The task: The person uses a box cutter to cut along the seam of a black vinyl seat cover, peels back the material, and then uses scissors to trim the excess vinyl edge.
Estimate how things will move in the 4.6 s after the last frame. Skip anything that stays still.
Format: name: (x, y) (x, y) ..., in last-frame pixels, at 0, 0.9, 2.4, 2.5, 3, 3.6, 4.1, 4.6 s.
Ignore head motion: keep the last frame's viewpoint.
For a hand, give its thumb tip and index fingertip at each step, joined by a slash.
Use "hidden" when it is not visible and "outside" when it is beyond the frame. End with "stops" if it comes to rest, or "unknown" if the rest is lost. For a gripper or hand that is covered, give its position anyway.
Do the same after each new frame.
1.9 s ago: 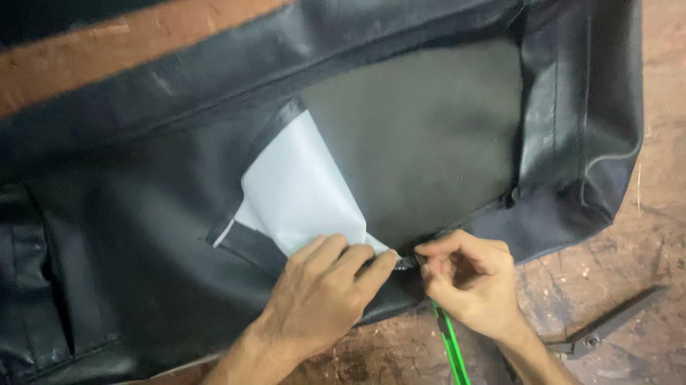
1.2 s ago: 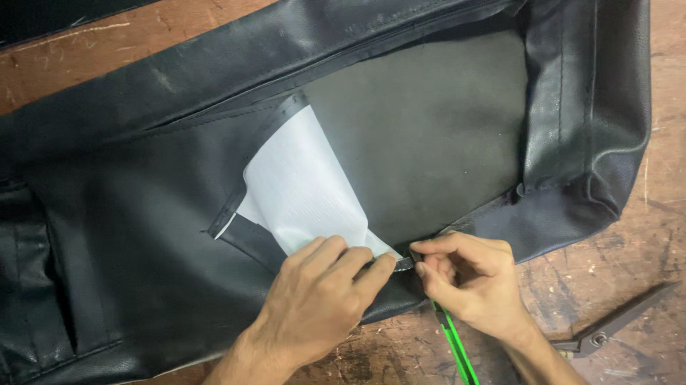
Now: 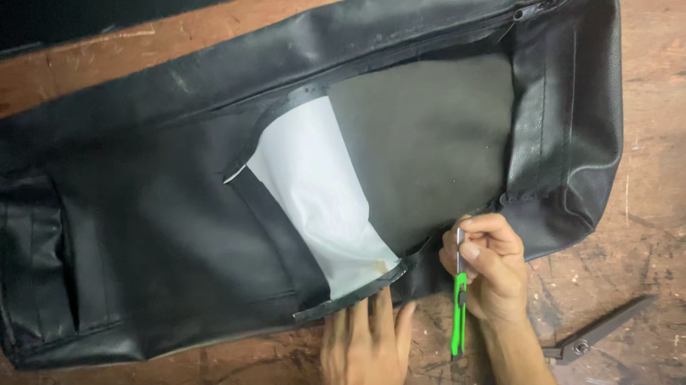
black vinyl seat cover: (300, 182) (293, 181) (303, 183) (306, 186) (309, 180) stops
green box cutter: (460, 297) (449, 332) (417, 336) stops
left hand: (408, 310)/(379, 279) (396, 262)/(391, 277) (371, 270)/(372, 271) (373, 271)/(372, 273) (370, 277)/(367, 283) (369, 276)/(367, 284) (354, 278)/(353, 276) (341, 279)/(339, 286)
right hand: (469, 250)/(468, 230) (425, 265)/(422, 253) (410, 274)/(410, 263) (408, 274)/(408, 262) (410, 275)/(409, 260) (402, 281)/(402, 268) (405, 281)/(402, 266) (402, 286)/(396, 272)

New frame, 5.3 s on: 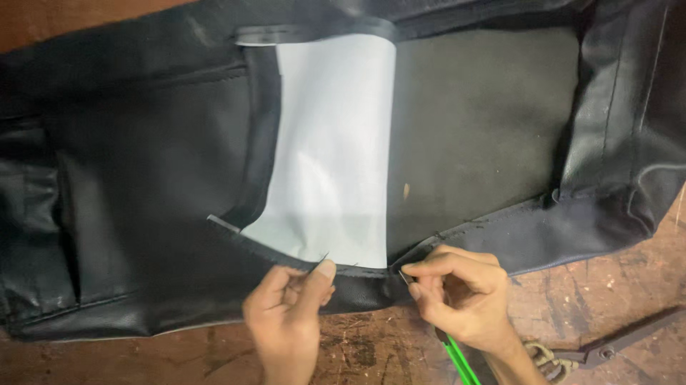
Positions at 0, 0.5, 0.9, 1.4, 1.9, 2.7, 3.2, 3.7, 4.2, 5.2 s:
black vinyl seat cover: (327, 160) (340, 150) (343, 161) (345, 210) (348, 242) (284, 248) (285, 247) (293, 245) (302, 248) (309, 241)
green box cutter: (450, 348) (437, 335) (414, 333) (419, 348) (441, 354) (427, 358) (426, 360) (426, 356) (423, 353) (430, 343)
left hand: (326, 268)/(324, 278) (363, 270)/(353, 273) (380, 288)/(354, 277) (384, 322)/(371, 319) (392, 347)/(374, 347) (381, 349)/(363, 349) (380, 345)/(365, 344) (377, 344)/(360, 348) (376, 349)/(358, 350) (380, 345)/(364, 348)
right hand: (415, 287)/(409, 270) (431, 275)/(433, 256) (418, 276)/(419, 256) (419, 280)/(422, 262) (447, 286)/(446, 270) (434, 289)/(434, 275) (430, 291)/(428, 275) (428, 287)/(427, 275) (430, 287)/(429, 272) (441, 279)/(441, 265)

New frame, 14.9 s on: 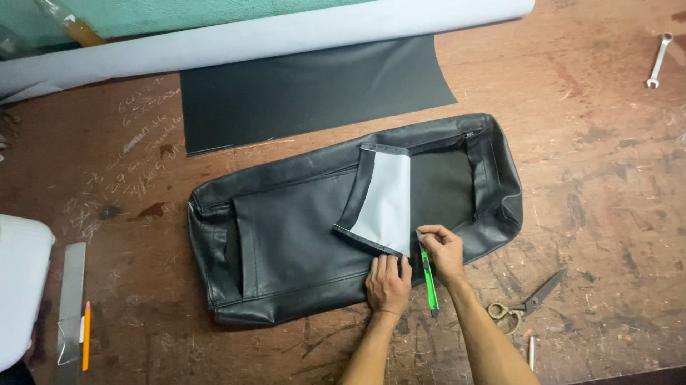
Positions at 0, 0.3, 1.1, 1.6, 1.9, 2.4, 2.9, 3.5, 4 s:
black vinyl seat cover: (355, 219) (359, 218) (381, 203) (367, 207) (365, 201) (363, 200) (364, 196) (362, 183) (356, 186)
green box cutter: (429, 277) (429, 275) (438, 266) (431, 281) (422, 290) (419, 290) (428, 287) (428, 258) (445, 296)
left hand: (404, 257)/(397, 267) (405, 254)/(400, 265) (410, 240)/(402, 247) (407, 246)/(398, 253) (398, 242)/(393, 251) (396, 241)/(392, 251) (386, 238)/(382, 249) (390, 232)/(383, 237) (376, 231)/(373, 240)
right hand: (421, 236)/(419, 231) (423, 234)/(420, 229) (427, 227)/(424, 222) (422, 237)/(419, 230) (412, 252)/(411, 245) (406, 252)/(405, 246) (412, 252)/(408, 242) (424, 221)/(414, 217) (423, 258)/(417, 251)

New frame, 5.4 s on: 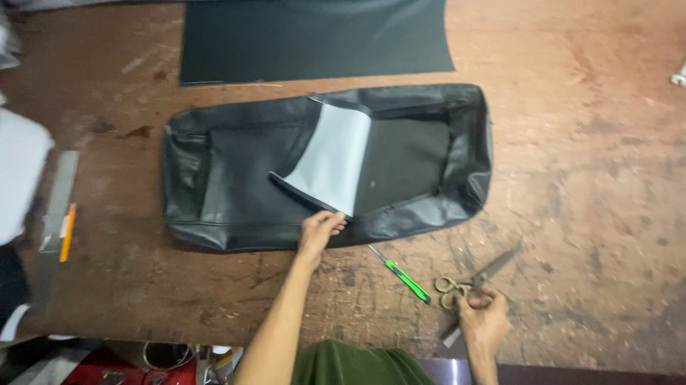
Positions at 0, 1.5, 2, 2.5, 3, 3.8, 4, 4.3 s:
large metal scissors: (478, 280) (363, 281) (363, 280) (363, 281) (353, 266) (379, 179) (373, 171) (356, 258)
right hand: (464, 298)/(487, 292) (374, 313)/(375, 307) (373, 312)/(374, 307) (371, 309)/(373, 305) (360, 297)/(361, 290) (371, 198)/(380, 190) (371, 209)/(375, 202) (372, 298)/(371, 291)

